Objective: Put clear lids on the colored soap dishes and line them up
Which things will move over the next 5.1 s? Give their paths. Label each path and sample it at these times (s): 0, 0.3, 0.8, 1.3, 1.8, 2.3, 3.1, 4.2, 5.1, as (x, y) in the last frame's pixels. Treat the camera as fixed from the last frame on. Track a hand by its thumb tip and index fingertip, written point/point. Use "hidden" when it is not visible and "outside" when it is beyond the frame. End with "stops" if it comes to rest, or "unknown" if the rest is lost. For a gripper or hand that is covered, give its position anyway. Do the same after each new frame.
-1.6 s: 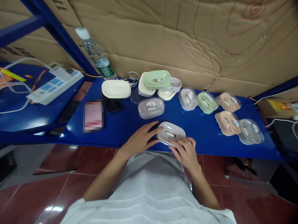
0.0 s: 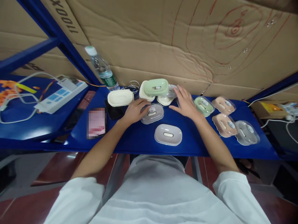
gray slotted soap dish: (168, 134) (168, 134) (168, 134) (171, 131) (169, 130) (170, 129) (170, 129) (171, 127) (172, 128)
clear lid with sticker: hidden (170, 90) (187, 121) (185, 133) (169, 128) (170, 128) stops
left hand: (150, 107)/(151, 105) (150, 109)/(152, 99) (150, 108)/(152, 105) (169, 144)/(179, 131) (168, 139)/(173, 123) (166, 144)/(174, 122) (166, 142)/(173, 122) (168, 138)/(174, 122) (167, 138)/(173, 123)
right hand: (171, 109)/(173, 92) (164, 98)/(169, 78) (191, 131)/(196, 121) (188, 144)/(191, 133) (176, 139)/(173, 128) (176, 139)/(173, 128) (175, 139)/(172, 129) (176, 137)/(176, 125) (177, 137)/(178, 125)

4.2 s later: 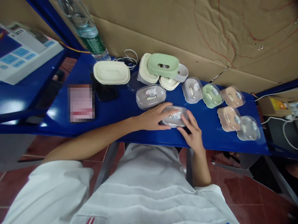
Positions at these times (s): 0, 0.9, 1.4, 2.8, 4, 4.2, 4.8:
gray slotted soap dish: (174, 117) (174, 118) (173, 117) (194, 110) (200, 108) stops
clear lid with sticker: (175, 116) (175, 116) (173, 115) (195, 108) (200, 107) stops
smartphone with lit screen: (82, 103) (82, 103) (81, 102) (122, 119) (122, 110) stops
cream soap dish base: (146, 69) (146, 69) (146, 69) (146, 69) (144, 65) (142, 60) (141, 60)
green slotted soap dish: (163, 65) (163, 65) (163, 65) (163, 65) (181, 63) (184, 68) (198, 75)
left hand: (169, 128)/(178, 111) (169, 128)/(178, 112) (84, 116)/(69, 105) (126, 132)/(113, 119) (140, 77)/(136, 74) (138, 71)/(136, 70) (136, 71)/(136, 66)
right hand: (178, 128)/(182, 116) (179, 128)/(183, 116) (178, 127)/(182, 115) (194, 119)/(204, 110) (186, 76)/(184, 71) (190, 80)/(189, 74) (198, 89)/(199, 82)

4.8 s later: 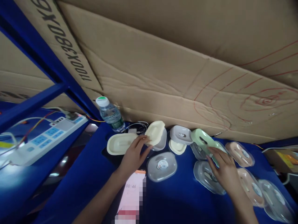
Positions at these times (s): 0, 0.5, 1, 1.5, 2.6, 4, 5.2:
cream soap dish base: (155, 133) (195, 190) (187, 195) (187, 186) hidden hidden hidden
gray slotted soap dish: (181, 135) (181, 135) (187, 139) (191, 163) (184, 184) (183, 186) (187, 188)
clear lid with sticker: hidden hidden hidden hidden (180, 142) (180, 145) (187, 186)
left hand: (150, 146)/(150, 140) (181, 211)/(179, 193) (180, 156)/(185, 148) (183, 180)/(190, 171) (177, 202)/(183, 194) (178, 204)/(182, 197) (178, 206)/(180, 187)
right hand: (208, 158)/(207, 149) (205, 197)/(193, 192) (183, 211)/(182, 190) (199, 200)/(199, 180) (196, 176)/(189, 162) (179, 158)/(178, 140) (184, 205)/(181, 185)

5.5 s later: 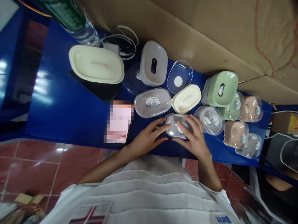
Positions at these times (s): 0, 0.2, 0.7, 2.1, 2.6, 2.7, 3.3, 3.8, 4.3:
gray slotted soap dish: (178, 126) (179, 127) (185, 130) (246, 106) stops
clear lid with sticker: (178, 125) (179, 125) (187, 130) (248, 104) stops
cream soap dish base: (186, 99) (186, 99) (186, 99) (178, 127) (172, 134) (171, 133) (171, 133) (163, 127) hidden
gray slotted soap dish: (154, 64) (154, 64) (154, 64) (154, 64) (154, 64) (154, 64) (157, 65) (177, 135) (170, 129)
clear lid with sticker: (180, 77) (180, 77) (180, 77) (180, 77) (187, 99) (189, 99) (192, 96) stops
left hand: (165, 138)/(171, 125) (165, 138)/(172, 125) (164, 136)/(166, 119) (165, 138)/(172, 129) (159, 133)/(163, 134) (158, 132)/(163, 133) (162, 79)/(157, 74) (157, 149)/(169, 148) (157, 140)/(163, 135)
right hand: (174, 138)/(176, 123) (175, 138)/(175, 123) (180, 141)/(197, 125) (176, 125)/(169, 122) (175, 114)/(175, 108) (178, 113)/(176, 108) (167, 141)/(163, 130) (176, 143)/(196, 136) (175, 142)/(172, 137)

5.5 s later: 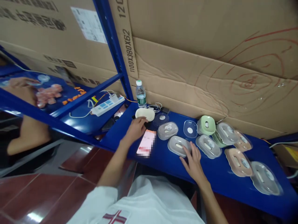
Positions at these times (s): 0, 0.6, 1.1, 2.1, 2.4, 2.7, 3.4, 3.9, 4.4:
gray slotted soap dish: (179, 146) (179, 147) (179, 147) (179, 149) (179, 149) (181, 147) (188, 145) (190, 124) (190, 124)
clear lid with sticker: (190, 129) (190, 129) (191, 128) (179, 147) (179, 148) (182, 146) (189, 144) (190, 123) (190, 123)
gray soap dish with clear lid: (168, 131) (168, 131) (168, 131) (168, 131) (168, 131) (168, 131) (168, 131) (168, 131) (172, 126)
left hand: (143, 126)/(148, 123) (147, 122)/(147, 119) stops
right hand: (182, 158)/(182, 146) (185, 156)/(184, 147) (189, 135)/(186, 132) (178, 155)/(180, 144) (177, 156)/(182, 145) (182, 155)/(183, 144) (190, 152)/(190, 157) (173, 148)/(172, 139) (171, 144)/(170, 136)

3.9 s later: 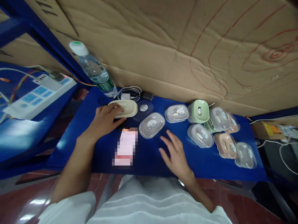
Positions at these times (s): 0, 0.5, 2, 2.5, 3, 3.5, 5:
green slotted soap dish: (200, 111) (200, 111) (200, 111) (200, 111) (200, 111) (202, 110) (168, 145)
gray slotted soap dish: (220, 119) (220, 119) (220, 119) (224, 120) (232, 121) stops
clear lid with sticker: (221, 118) (221, 118) (221, 118) (225, 119) (233, 119) stops
cream soap dish base: (123, 109) (123, 108) (134, 111) (129, 115) (130, 118) (130, 118) (117, 119)
gray soap dish with clear lid: (152, 125) (159, 118) (163, 109) stops
left hand: (125, 117)/(125, 111) (125, 118)/(125, 112) (136, 116)/(132, 104) (147, 119)/(149, 112) (151, 126)/(154, 117) (150, 121)/(148, 110) (113, 125)/(116, 116)
right hand: (161, 149)/(160, 137) (159, 143)/(157, 132) (230, 141)/(235, 133) (224, 124)/(231, 117) (228, 126)/(239, 121) (199, 117)/(198, 112) (175, 153)/(172, 150)

